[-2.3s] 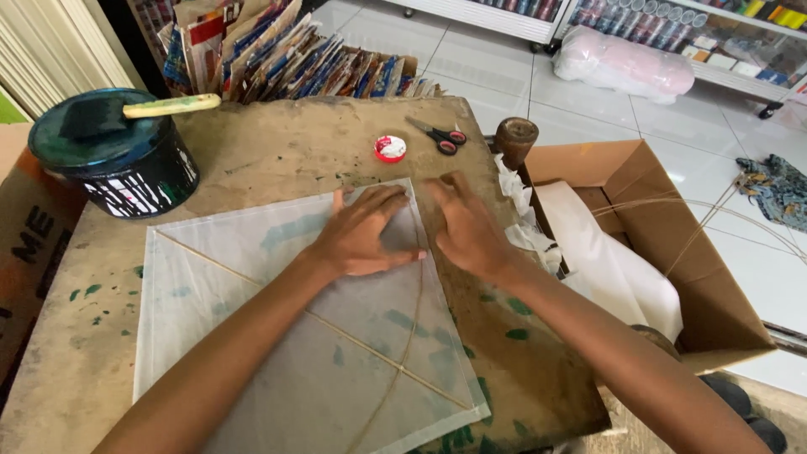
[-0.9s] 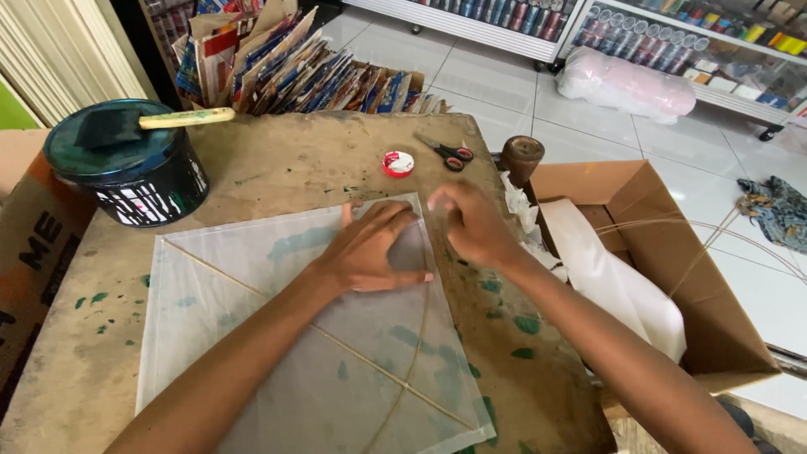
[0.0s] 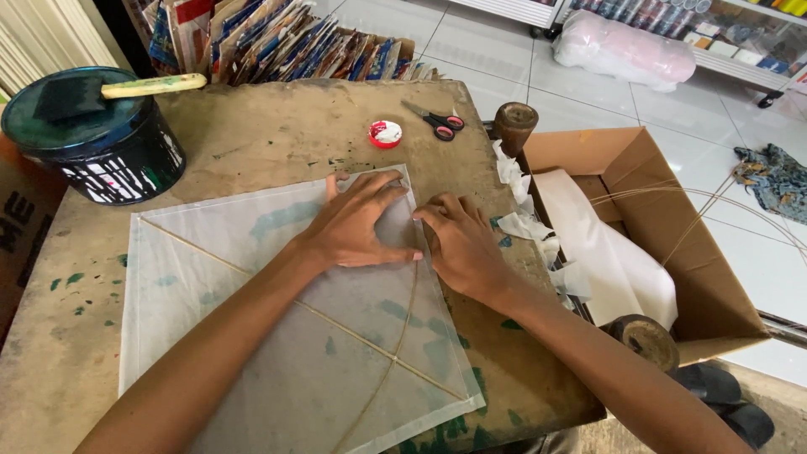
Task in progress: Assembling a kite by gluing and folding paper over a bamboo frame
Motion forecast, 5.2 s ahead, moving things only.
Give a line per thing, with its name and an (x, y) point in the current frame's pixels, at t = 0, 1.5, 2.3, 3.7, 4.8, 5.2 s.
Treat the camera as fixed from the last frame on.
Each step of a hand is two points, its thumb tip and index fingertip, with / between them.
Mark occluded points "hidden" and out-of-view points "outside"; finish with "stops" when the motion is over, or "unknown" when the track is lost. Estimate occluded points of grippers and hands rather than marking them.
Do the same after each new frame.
left hand: (420, 261)/(403, 195) (423, 272)/(402, 195) (421, 275)/(400, 197) (421, 274)/(399, 199) (418, 270)/(400, 204) (419, 269)/(404, 218)
right hand: (440, 233)/(413, 219) (450, 259)/(424, 246) (444, 245)/(416, 227) (461, 225)/(429, 202) (417, 142)/(387, 128) (465, 191)/(440, 175)

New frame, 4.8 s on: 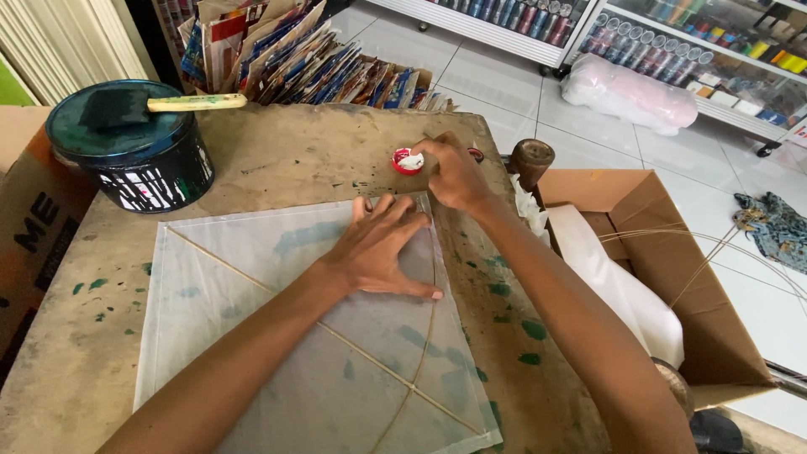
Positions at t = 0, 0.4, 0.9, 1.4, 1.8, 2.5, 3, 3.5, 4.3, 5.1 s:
left hand: (439, 297)/(423, 230) (440, 296)/(426, 243) (445, 317)/(433, 262) (439, 325)/(434, 269) (436, 327)/(433, 269) (436, 330)/(433, 268) (437, 330)/(433, 264) (437, 329)/(433, 264) (432, 341)/(435, 315) (414, 305)/(410, 294)
right hand: (439, 170)/(411, 155) (489, 222)/(466, 205) (482, 310)/(455, 298) (477, 316)/(447, 301) (479, 329)/(446, 302) (481, 345)/(450, 320) (488, 380)/(462, 357) (498, 391)/(469, 380) (523, 334)/(491, 319) (431, 166)/(407, 154)

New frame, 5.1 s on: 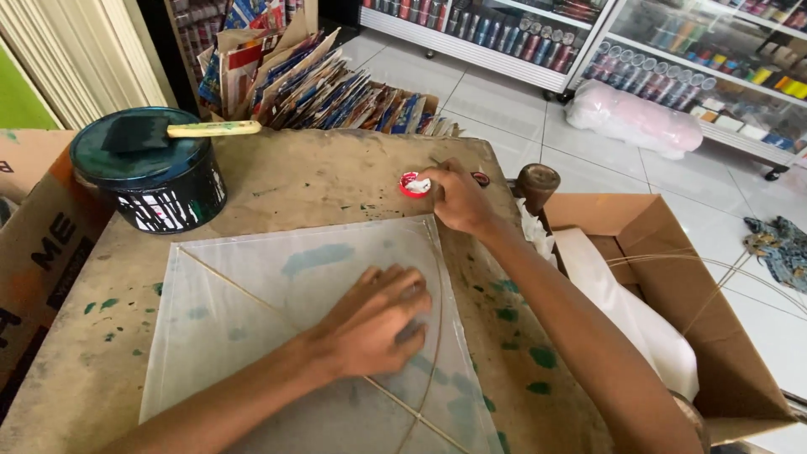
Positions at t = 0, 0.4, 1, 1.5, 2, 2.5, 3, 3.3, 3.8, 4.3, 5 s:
left hand: (422, 328)/(418, 317) (415, 301)/(413, 290) (417, 304)/(410, 292) (418, 306)/(415, 289) (418, 306)/(412, 292) (418, 304)/(415, 291) (452, 366)/(454, 338) (463, 412)/(465, 381) (462, 427)/(466, 390) stops
right hand: (439, 188)/(416, 177) (435, 189)/(411, 180) (439, 188)/(414, 176) (451, 193)/(426, 181) (444, 198)/(418, 189) (448, 202)/(434, 187) (511, 381)/(484, 362) (515, 430)/(486, 420) (519, 441)/(481, 407) (514, 451)/(472, 412) outside

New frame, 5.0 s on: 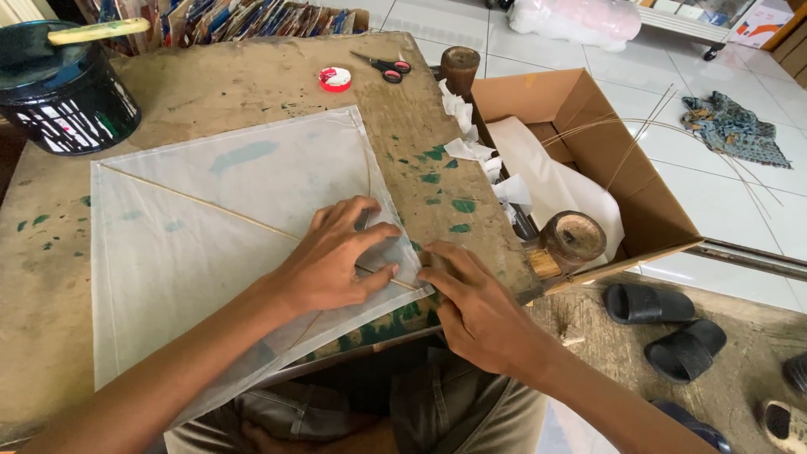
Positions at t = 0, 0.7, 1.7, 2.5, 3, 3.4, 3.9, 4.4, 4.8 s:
left hand: (395, 270)/(398, 238) (395, 270)/(399, 237) (394, 270)/(398, 237) (395, 270)/(398, 237) (395, 268)/(398, 234) (394, 266)/(398, 222) (327, 132)/(328, 130) (323, 100)/(313, 115) (322, 100)/(333, 96)
right hand: (445, 294)/(413, 276) (458, 302)/(422, 289) (456, 306)/(424, 290) (455, 314)/(422, 283) (452, 293)/(427, 268) (445, 230)/(421, 203) (395, 148)/(388, 114) (360, 113)/(365, 88) (354, 115)/(365, 91)

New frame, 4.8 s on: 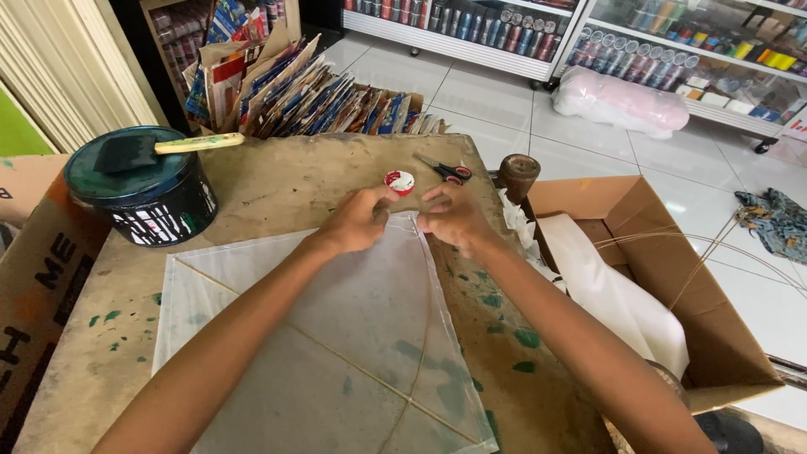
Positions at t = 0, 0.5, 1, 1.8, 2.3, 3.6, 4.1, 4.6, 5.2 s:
white paper kite with bamboo frame: (309, 354) (309, 353) (309, 355) (319, 349) (319, 351) (378, 386) (340, 402) (321, 414) (310, 413)
left hand: (385, 210)/(396, 204) (400, 209)/(413, 202) (391, 212)/(400, 203) (427, 196)/(437, 173) (429, 196)/(438, 173) (286, 220)/(294, 203) (216, 266)/(227, 246) (170, 291)/(188, 276) (181, 306)/(190, 276)
right hand: (413, 221)/(424, 196) (420, 226)/(428, 199) (414, 226)/(424, 196) (444, 211)/(450, 179) (451, 212)/(455, 187) (361, 254)/(346, 205) (288, 269)/(266, 222) (229, 279)/(212, 255) (216, 284)/(201, 254)

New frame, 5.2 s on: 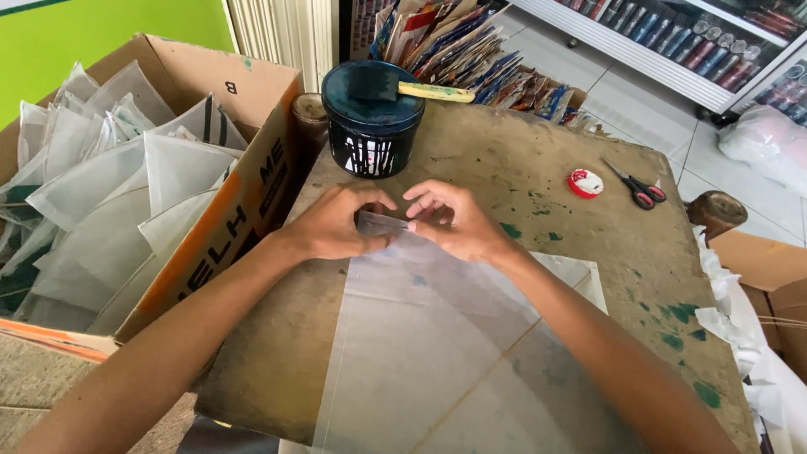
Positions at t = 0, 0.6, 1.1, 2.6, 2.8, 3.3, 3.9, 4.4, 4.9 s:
left hand: (389, 239)/(397, 214) (397, 252)/(401, 222) (392, 247)/(400, 224) (368, 229)/(371, 235) (369, 229)/(368, 236) (370, 230)/(371, 234) (365, 231)/(366, 236) stops
right hand: (411, 228)/(404, 196) (423, 240)/(415, 214) (426, 244)/(420, 203) (431, 240)/(414, 220) (430, 240)/(417, 222) (426, 234)/(415, 228) (422, 233)/(415, 232) (423, 235)/(415, 235) (424, 235)/(405, 227)

